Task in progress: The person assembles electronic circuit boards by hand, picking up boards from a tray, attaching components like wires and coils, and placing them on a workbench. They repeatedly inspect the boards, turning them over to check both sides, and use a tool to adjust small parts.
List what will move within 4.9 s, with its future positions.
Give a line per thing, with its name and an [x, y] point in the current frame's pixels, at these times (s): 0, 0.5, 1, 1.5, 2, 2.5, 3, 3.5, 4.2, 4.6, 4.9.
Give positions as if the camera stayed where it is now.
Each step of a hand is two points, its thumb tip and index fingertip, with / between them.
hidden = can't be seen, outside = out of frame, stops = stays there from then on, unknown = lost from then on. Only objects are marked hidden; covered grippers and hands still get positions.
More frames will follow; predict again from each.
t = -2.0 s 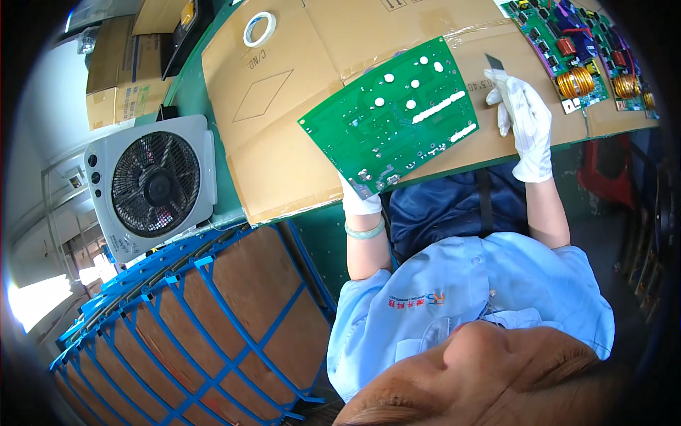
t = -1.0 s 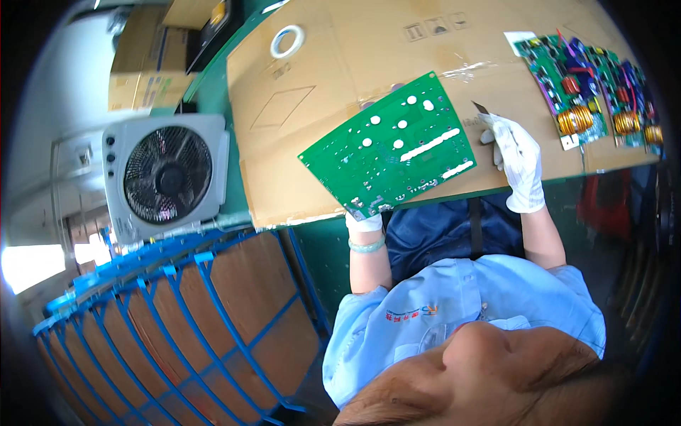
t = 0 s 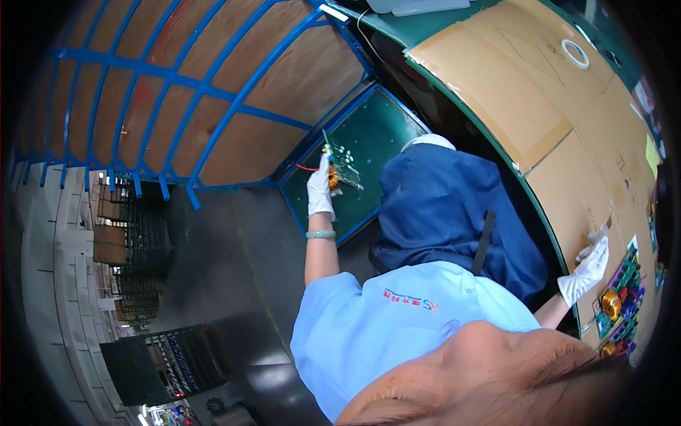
green circuit board with copper coil: [340, 168] [380, 140] [381, 109] stops
green circuit board with copper coil: [620, 290] [620, 290] [620, 290] [620, 290] [620, 290] [625, 293] [613, 249] [553, 167] [553, 173] [566, 186] [576, 203]
utility knife with pale handle: [601, 234] hidden hidden hidden hidden [612, 322] [604, 244] [536, 209] [585, 235] [602, 353] [604, 358]
left hand: [325, 154]/[336, 168] [390, 148]/[387, 150] [388, 128]/[383, 121] [410, 140]/[402, 134] [388, 148]/[388, 146] [495, 87]/[494, 82] [510, 140]/[513, 134] [527, 194]/[535, 176] [538, 211]/[552, 185] [547, 204]/[567, 184] [546, 210]/[571, 199]
right hand: [605, 239]/[600, 229] [555, 176]/[561, 169] [566, 228]/[575, 220] [533, 201]/[545, 192] [554, 222]/[559, 208] [609, 324]/[622, 322] [599, 253]/[616, 233] [552, 223]/[552, 187] [583, 231]/[589, 221] [608, 350]/[612, 369] [602, 341]/[612, 356]

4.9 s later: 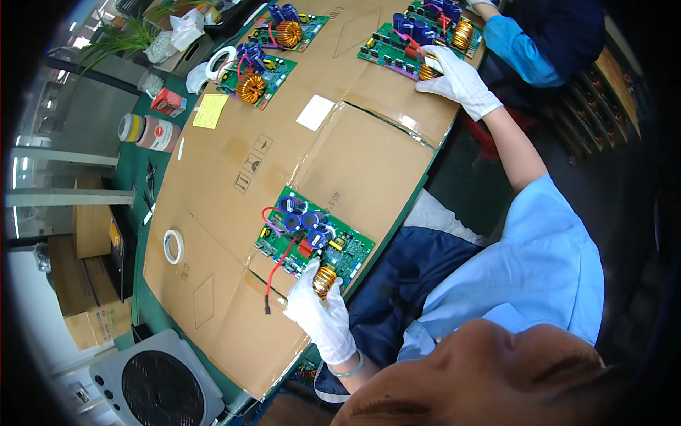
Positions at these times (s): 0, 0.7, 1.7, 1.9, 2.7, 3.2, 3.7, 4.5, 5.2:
green circuit board with copper coil: [314, 244] [284, 317] [394, 387] [378, 390] [375, 383] [356, 397] [350, 401] stops
green circuit board with copper coil: [404, 50] [380, 90] [340, 384] [334, 381] [325, 374] [330, 376] [331, 380] [327, 389] [327, 389]
utility knife with pale handle: [433, 64] hidden hidden [342, 375] [339, 368] [340, 345] [349, 311] [373, 248] [416, 105]
left hand: [339, 282]/[314, 265] [302, 316]/[282, 325] [402, 369]/[404, 371] [390, 369]/[386, 378] [389, 366]/[385, 370] [368, 386]/[365, 389] [333, 365]/[340, 376] [379, 342]/[376, 338] [270, 401]/[263, 396]
right hand: [420, 84]/[423, 51] [395, 106]/[391, 75] [349, 378]/[332, 372] [351, 374]/[337, 374] [341, 367]/[336, 368] [345, 344]/[340, 348] [357, 314]/[354, 313] [353, 278]/[341, 273] [426, 99]/[417, 85]

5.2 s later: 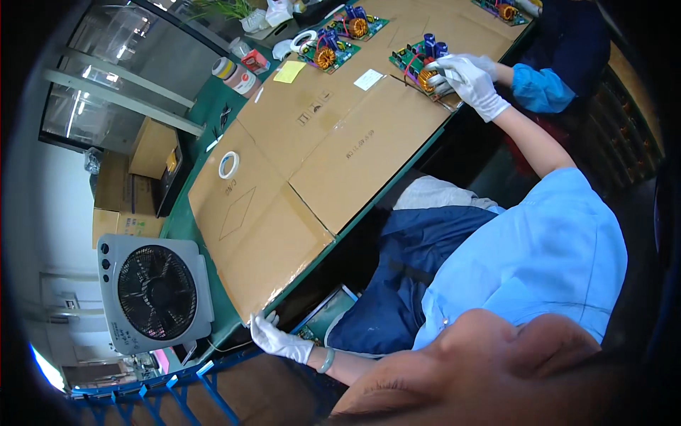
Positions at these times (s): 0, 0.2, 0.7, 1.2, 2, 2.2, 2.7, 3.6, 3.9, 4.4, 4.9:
green circuit board with copper coil: [424, 66] [423, 65] [368, 104] [345, 156] [339, 153] [344, 145] [349, 145] [351, 138] [343, 141] [331, 144] [329, 144]
utility knife with pale handle: [438, 78] [429, 78] [414, 98] [394, 124] [398, 126] [400, 123] [388, 134] [389, 135] [383, 135] [401, 128] [402, 126]
left hand: [256, 320]/[251, 316] [266, 296]/[262, 291] [325, 229]/[318, 223] [360, 198]/[341, 182] [374, 192]/[353, 175] [376, 187]/[358, 169] [375, 174]/[361, 159] [374, 171]/[364, 162] [369, 173]/[360, 164] [379, 176]/[367, 161] [379, 174]/[368, 160]
right hand: [447, 75]/[439, 63] [431, 85]/[421, 66] [385, 149]/[367, 127] [388, 126]/[377, 119] [399, 127]/[388, 118] [400, 125]/[392, 117] [397, 137]/[386, 124] [400, 137]/[385, 124] [392, 135]/[380, 124] [402, 127]/[391, 119] [401, 126]/[390, 118]

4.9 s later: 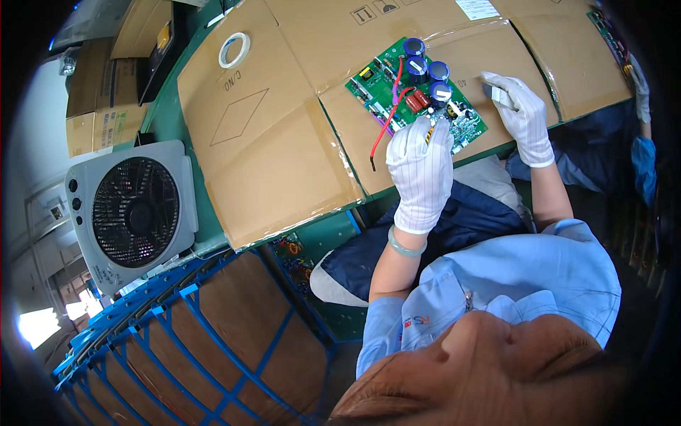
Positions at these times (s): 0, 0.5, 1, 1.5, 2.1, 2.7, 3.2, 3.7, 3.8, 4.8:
green circuit board with copper coil: [416, 101] [408, 116] [370, 179] [299, 343] [333, 328] [331, 317] [326, 312] [321, 322] [321, 322] hidden
utility knife with pale handle: [498, 96] [499, 95] [508, 78] hidden hidden hidden hidden hidden hidden [498, 81]
left hand: [447, 140]/[443, 122] [446, 147]/[441, 119] [445, 130]/[424, 130] [302, 318]/[305, 308] [360, 304]/[350, 306] [351, 303]/[352, 312] [338, 301]/[343, 313] [367, 261]/[368, 256] [362, 266]/[362, 261] [360, 153]/[354, 150]
right hand: [497, 93]/[489, 77] [494, 92]/[490, 76] [498, 79]/[497, 67] [441, 69]/[430, 54] [344, 60]/[339, 43] [353, 58]/[345, 29] [334, 76]/[325, 52] [345, 118]/[331, 94] [335, 135]/[321, 113] [495, 86]/[487, 73]

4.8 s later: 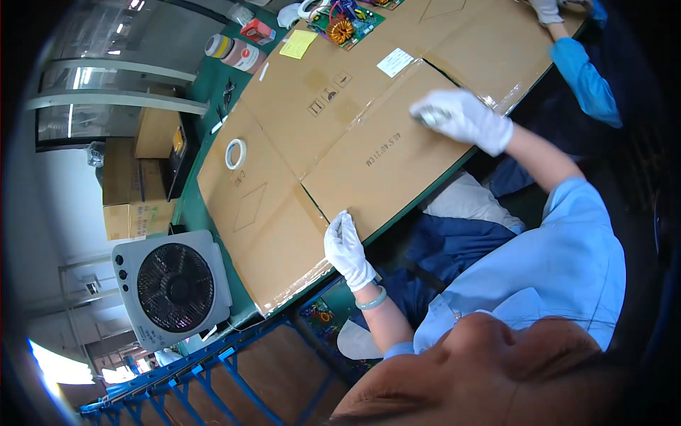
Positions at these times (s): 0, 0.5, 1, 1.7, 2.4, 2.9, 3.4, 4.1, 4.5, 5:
green circuit board with copper coil: [346, 23] [342, 25] [374, 141] [368, 159] [381, 158] [381, 161] [379, 162] [386, 156] [375, 166] [361, 168]
utility knife with pale handle: [428, 117] [339, 19] [353, 184] [359, 111] [369, 99] [364, 122] [358, 132] [347, 132] [394, 73] [418, 90]
left hand: [346, 217]/[343, 216] [349, 215]/[343, 214] [348, 216]/[344, 212] [344, 221]/[339, 217] [344, 222]/[340, 216] [344, 221]/[340, 216] [343, 222]/[339, 217] [335, 222]/[332, 216] [342, 221]/[339, 214] [363, 188]/[336, 178]
right hand: [428, 123]/[416, 115] [343, 22]/[332, 20] [365, 177]/[345, 164] [359, 122]/[361, 117] [367, 119]/[369, 101] [371, 162]/[366, 107] [364, 157]/[364, 113] [370, 144]/[365, 133] [379, 108]/[372, 99] [392, 111]/[388, 102]

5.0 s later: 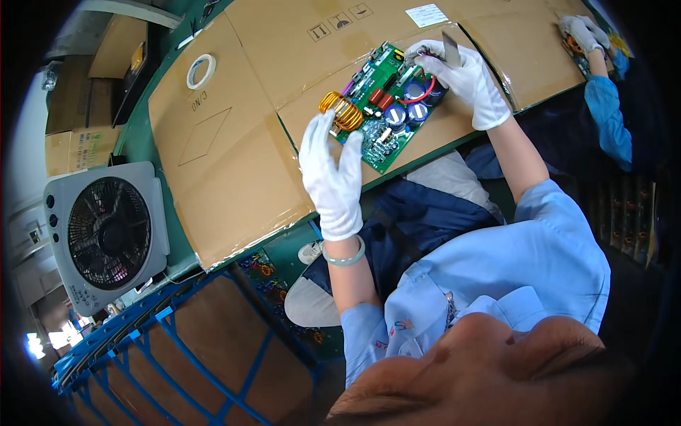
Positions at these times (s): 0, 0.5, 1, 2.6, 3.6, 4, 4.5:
green circuit board with copper coil: [383, 108] [386, 105] [408, 161] stops
utility knife with pale handle: [452, 51] [455, 68] hidden [364, 113] [372, 113] [370, 123] [388, 96]
left hand: [357, 134]/[330, 115] [374, 114]/[323, 84] [380, 156]/[343, 124] [380, 166]/[350, 122] [381, 159]/[350, 125] [382, 159]/[351, 125] [376, 159]/[348, 124]
right hand: [416, 61]/[411, 50] [425, 70]/[414, 62] [391, 69]/[387, 60] [371, 129]/[379, 113] [376, 114]/[380, 101] [385, 116]/[383, 105] [398, 104]/[406, 90]

